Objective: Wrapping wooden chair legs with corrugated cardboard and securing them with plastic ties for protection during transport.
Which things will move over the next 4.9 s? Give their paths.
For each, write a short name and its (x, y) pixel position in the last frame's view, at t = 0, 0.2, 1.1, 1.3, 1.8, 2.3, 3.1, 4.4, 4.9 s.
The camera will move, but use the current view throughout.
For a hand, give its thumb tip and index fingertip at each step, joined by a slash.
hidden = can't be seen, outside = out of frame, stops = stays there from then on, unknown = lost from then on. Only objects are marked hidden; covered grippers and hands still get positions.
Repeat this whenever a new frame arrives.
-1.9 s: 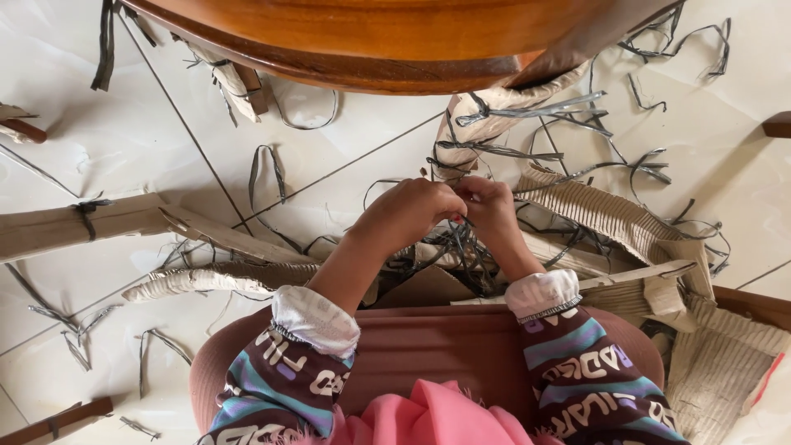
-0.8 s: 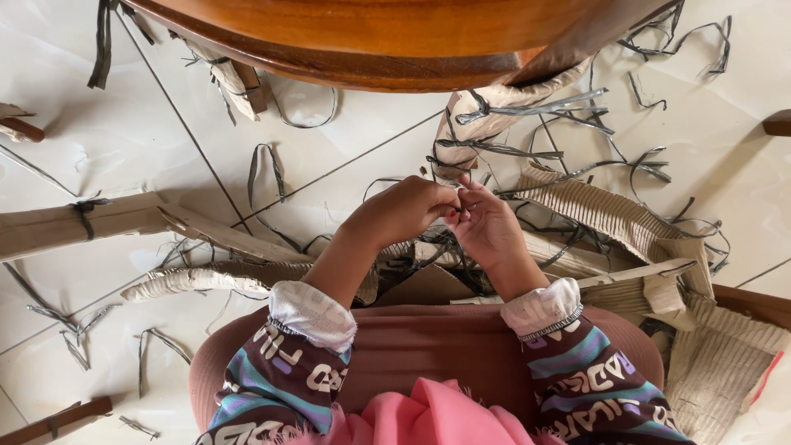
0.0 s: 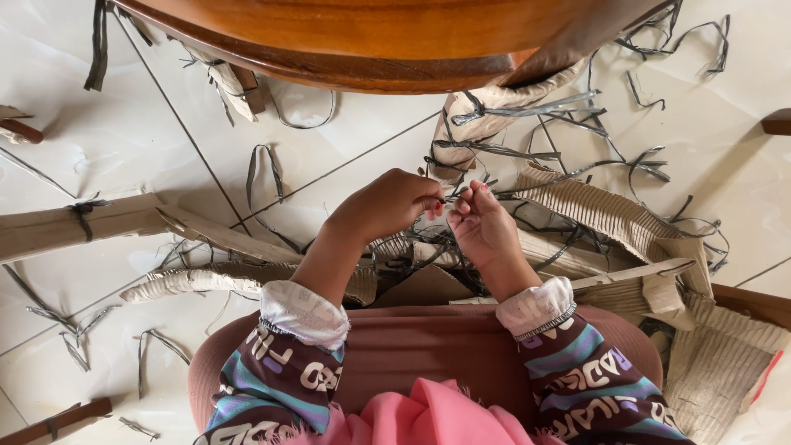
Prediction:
thin dark plastic tie: (452, 195) (452, 196) (441, 196) (442, 195) (438, 187) (450, 190) (434, 183) (435, 186) (437, 190)
left hand: (441, 201)/(438, 209) (440, 202)/(440, 209) (437, 200)/(429, 194) (439, 188)/(433, 187) (395, 176)/(388, 171) (444, 188)/(448, 187) (421, 175)/(416, 180) (421, 189)/(426, 190) (427, 201)/(434, 198)
right hand: (482, 186)/(472, 183) (482, 183)/(472, 185) (439, 207)/(438, 207) (440, 203)/(433, 210) (451, 190)/(444, 206) (456, 193)/(454, 207) (448, 191)/(447, 209) (442, 212)/(460, 238) (446, 211)/(463, 235)

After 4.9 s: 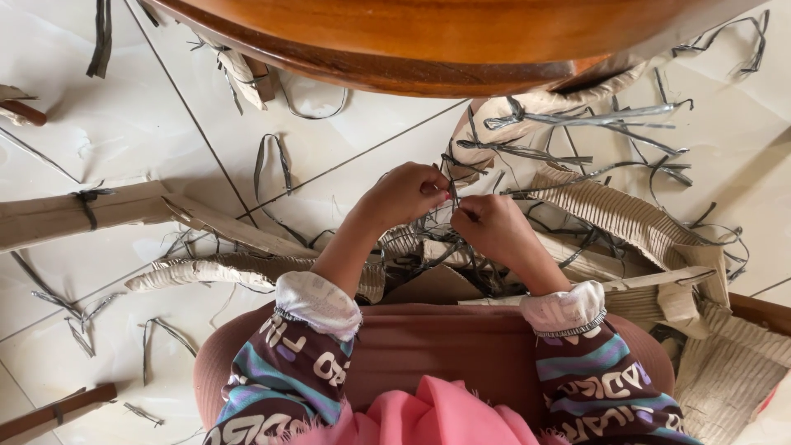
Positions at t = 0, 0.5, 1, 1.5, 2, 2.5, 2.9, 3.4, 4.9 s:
thin dark plastic tie: (451, 185) (455, 171) (445, 172) (462, 175) (452, 177) (457, 172) (461, 174) (457, 180) (451, 170)
left hand: (440, 197)/(448, 193) (433, 173)/(428, 173) (383, 155)/(382, 154) (454, 175)/(452, 185) (440, 160)/(444, 174) (430, 159)/(440, 170) (460, 177)/(449, 170) (461, 183)/(464, 180) (447, 176)/(451, 176)
right hand: (459, 208)/(477, 233) (485, 182)/(497, 198) (498, 182)/(501, 201) (494, 187)/(496, 204) (464, 231)/(458, 233) (498, 202)/(497, 208) (498, 212)/(499, 222) (464, 220)/(454, 207) (456, 183)/(454, 186)

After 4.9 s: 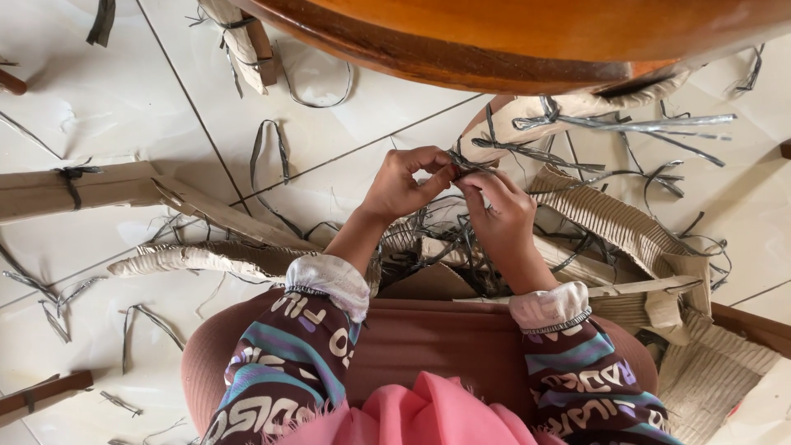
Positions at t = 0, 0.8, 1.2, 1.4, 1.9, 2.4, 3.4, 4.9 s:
bunch of gray plastic ties: (460, 244) (460, 244) (460, 244) (460, 244) (460, 244) (460, 244) (535, 227) (568, 206)
left hand: (454, 172)/(457, 173) (444, 184)/(445, 134) (451, 187)/(424, 147) (448, 188)/(425, 152) (435, 169)/(415, 141) (441, 249)/(427, 217) (462, 348)/(471, 325) (455, 373)/(474, 331)
right hand: (462, 179)/(461, 183) (464, 175)/(456, 177) (462, 186)/(461, 182) (458, 188)/(456, 184) (480, 179)/(509, 184) (528, 209)/(519, 202) (511, 224)/(492, 217) (510, 223)/(511, 199)

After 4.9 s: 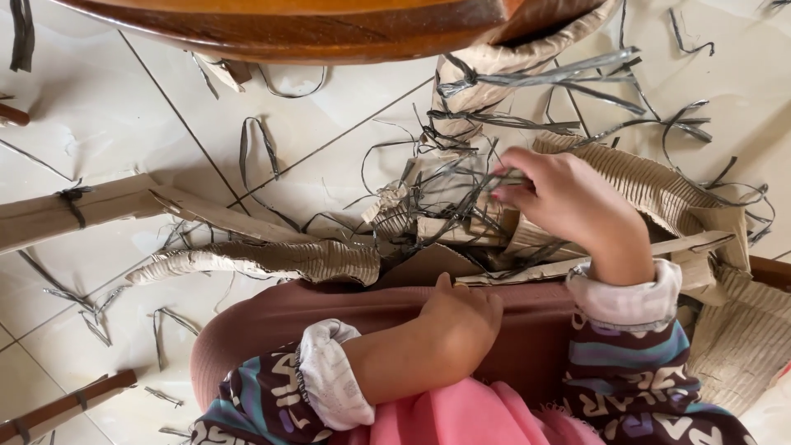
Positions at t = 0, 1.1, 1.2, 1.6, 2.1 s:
bunch of gray plastic ties: (480, 198) (487, 199) (484, 201) (509, 194) (556, 190)
left hand: (462, 355)/(480, 311) (463, 263)/(448, 283) (460, 265)/(443, 286) (453, 248)/(442, 233) (507, 225)/(507, 233)
right hand: (501, 199)/(502, 172) (488, 189)/(510, 188) (488, 192)/(507, 189) (520, 188)/(532, 203) (548, 170)/(554, 189)

